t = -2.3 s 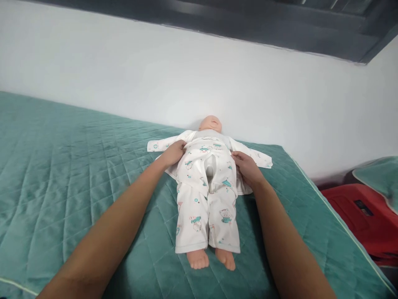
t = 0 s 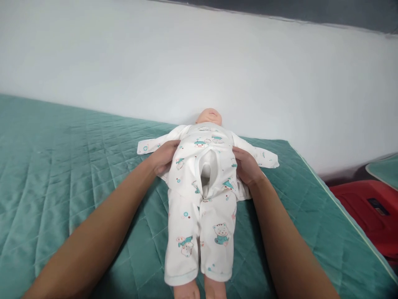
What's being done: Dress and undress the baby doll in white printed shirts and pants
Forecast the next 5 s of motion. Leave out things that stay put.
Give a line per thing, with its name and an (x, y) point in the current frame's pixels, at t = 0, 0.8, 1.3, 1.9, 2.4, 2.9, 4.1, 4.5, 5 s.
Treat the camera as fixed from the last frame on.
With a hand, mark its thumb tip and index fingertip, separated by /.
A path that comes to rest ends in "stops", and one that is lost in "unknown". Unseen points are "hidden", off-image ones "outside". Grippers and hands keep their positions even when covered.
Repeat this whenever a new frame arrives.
left hand: (192, 149)/(194, 149) (196, 159)/(199, 153) (196, 153)/(198, 153) (196, 149)/(197, 151) (193, 149)/(197, 149) (183, 149)/(185, 149) (196, 140)/(197, 137) (197, 132)/(193, 138) (204, 137)/(198, 138)
right hand: (228, 153)/(222, 149) (222, 160)/(218, 153) (221, 158)/(218, 153) (223, 156)/(220, 150) (224, 156)/(220, 150) (225, 155)/(221, 151) (221, 143)/(224, 142) (219, 143)/(224, 144) (221, 146)/(224, 149)

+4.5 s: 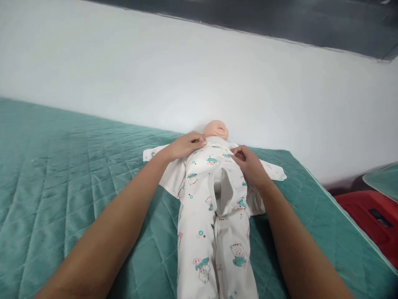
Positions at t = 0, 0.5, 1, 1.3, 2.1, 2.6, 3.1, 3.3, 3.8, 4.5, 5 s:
baby doll: (216, 179) (217, 180) (215, 175) (215, 171) (214, 178) (214, 180) (222, 195) stops
white printed baby pants: (215, 216) (216, 217) (214, 210) (215, 201) (212, 201) (212, 198) (226, 225) (225, 222) (233, 238) (227, 221) (236, 234)
left hand: (207, 142)/(202, 148) (215, 148)/(208, 149) (207, 140)/(201, 143) (202, 136)/(198, 139) (199, 143)/(204, 144) (184, 171)/(189, 156) (209, 285)/(211, 266) (208, 290)/(211, 274) outside outside/(232, 288) outside
right hand: (228, 154)/(233, 155) (231, 157)/(234, 160) (226, 145)/(229, 151) (224, 140)/(226, 145) (233, 149)/(224, 146) (235, 185)/(237, 161) (225, 289)/(219, 279) (222, 289)/(217, 286) (217, 294)/(210, 287) (257, 289)/(251, 275) outside

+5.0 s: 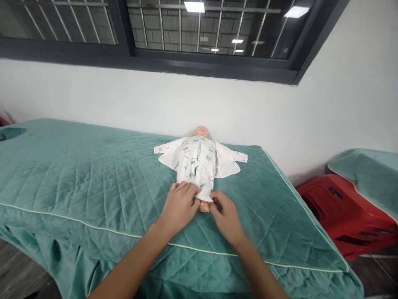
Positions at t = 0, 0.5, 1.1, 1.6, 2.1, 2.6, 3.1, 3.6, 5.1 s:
white printed baby pants: (197, 169) (195, 174) (194, 175) (193, 174) (193, 175) (196, 177) (196, 171) (195, 176) (198, 188)
left hand: (194, 196)/(198, 197) (175, 210)/(182, 199) (170, 208)/(172, 207) (176, 209)/(179, 210) (170, 198)/(173, 193) (189, 174)/(194, 168) (190, 170)/(190, 169) (177, 174)/(185, 176) (184, 144)/(188, 142)
right hand: (211, 201)/(208, 202) (213, 212)/(214, 215) (214, 210)/(213, 212) (186, 203)/(184, 205) (209, 179)/(205, 182) (213, 179)/(207, 175) (206, 176)/(204, 174) (215, 180)/(211, 182) (210, 140)/(213, 148)

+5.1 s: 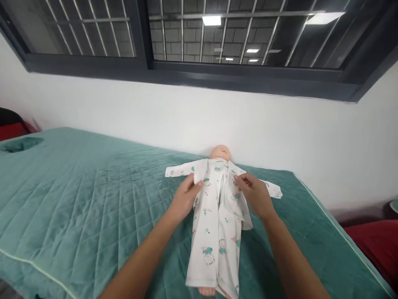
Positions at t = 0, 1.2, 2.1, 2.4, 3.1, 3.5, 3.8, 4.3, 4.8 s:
left hand: (204, 181)/(208, 177) (219, 159)/(221, 161) (221, 160)/(225, 161) (222, 160)/(227, 163) (218, 162)/(224, 160) (218, 162)/(222, 162) (217, 162)/(222, 162) (218, 161)/(223, 162) (220, 170)/(219, 171)
right hand: (236, 175)/(239, 185) (228, 164)/(226, 164) (227, 162)/(223, 159) (225, 164)/(223, 161) (225, 165)/(225, 160) (228, 165)/(224, 164) (227, 166)/(220, 163) (228, 165)/(226, 164) (229, 175)/(235, 179)

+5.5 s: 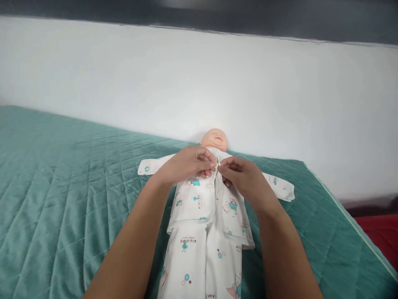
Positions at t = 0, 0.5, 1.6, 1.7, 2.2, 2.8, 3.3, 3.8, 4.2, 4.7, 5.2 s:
left hand: (216, 166)/(215, 168) (218, 168)/(214, 168) (214, 173)/(216, 162) (213, 176)/(215, 165) (216, 171)/(210, 178) (211, 196)/(208, 196) (211, 192)/(210, 190) (212, 193)/(213, 193) (209, 193)/(213, 186) (211, 196)/(214, 185) (207, 195)/(215, 186)
right hand: (218, 165)/(221, 171) (217, 168)/(217, 167) (209, 175)/(214, 165) (208, 177)/(214, 166) (217, 185)/(227, 187) (217, 198)/(222, 207) (217, 197)/(218, 195) (213, 198)/(213, 192) (207, 202)/(212, 193) (205, 204)/(207, 194) (204, 204)/(210, 190)

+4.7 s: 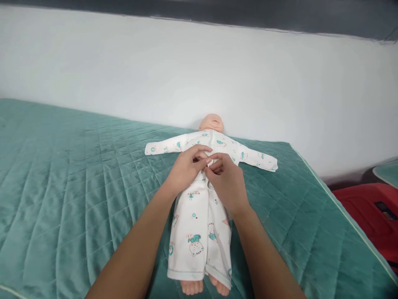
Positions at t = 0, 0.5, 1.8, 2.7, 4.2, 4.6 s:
left hand: (211, 159)/(213, 152) (208, 159)/(214, 153) (187, 148)/(191, 145) (185, 148)/(188, 148) (185, 149)/(186, 150) (205, 156)/(211, 150)
right hand: (207, 167)/(208, 160) (206, 167)/(210, 157) (200, 182)/(196, 183) (197, 182)/(195, 191) (205, 173)/(200, 177) (208, 167)/(203, 167)

